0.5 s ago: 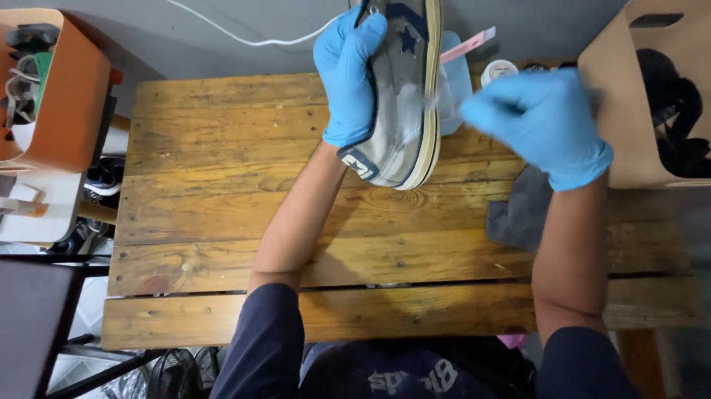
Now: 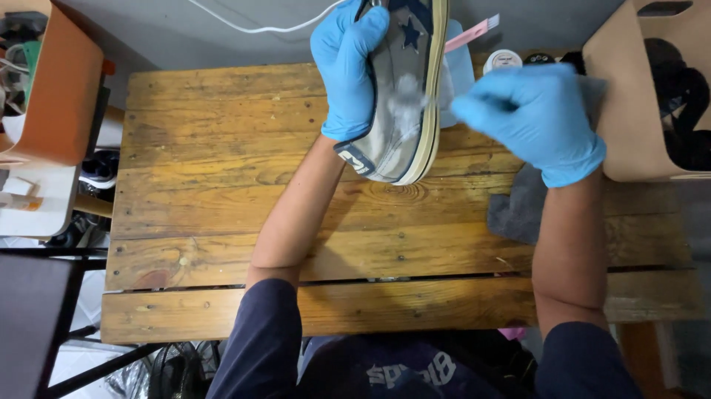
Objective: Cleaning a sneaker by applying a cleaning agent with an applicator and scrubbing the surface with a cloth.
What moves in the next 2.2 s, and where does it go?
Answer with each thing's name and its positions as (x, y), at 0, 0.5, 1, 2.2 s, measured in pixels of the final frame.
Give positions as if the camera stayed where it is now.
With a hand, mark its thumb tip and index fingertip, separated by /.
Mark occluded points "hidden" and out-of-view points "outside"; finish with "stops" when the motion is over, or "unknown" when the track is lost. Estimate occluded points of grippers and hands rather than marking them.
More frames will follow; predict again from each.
clear toothbrush: (444, 102) (452, 83) (453, 95) (462, 64)
left hand: (376, 15)/(373, 42) (381, 16)/(353, 53) (380, 20)/(349, 51) outside
right hand: (463, 90)/(498, 123) (479, 70)/(515, 111) (475, 86)/(511, 113) (476, 64)/(465, 59)

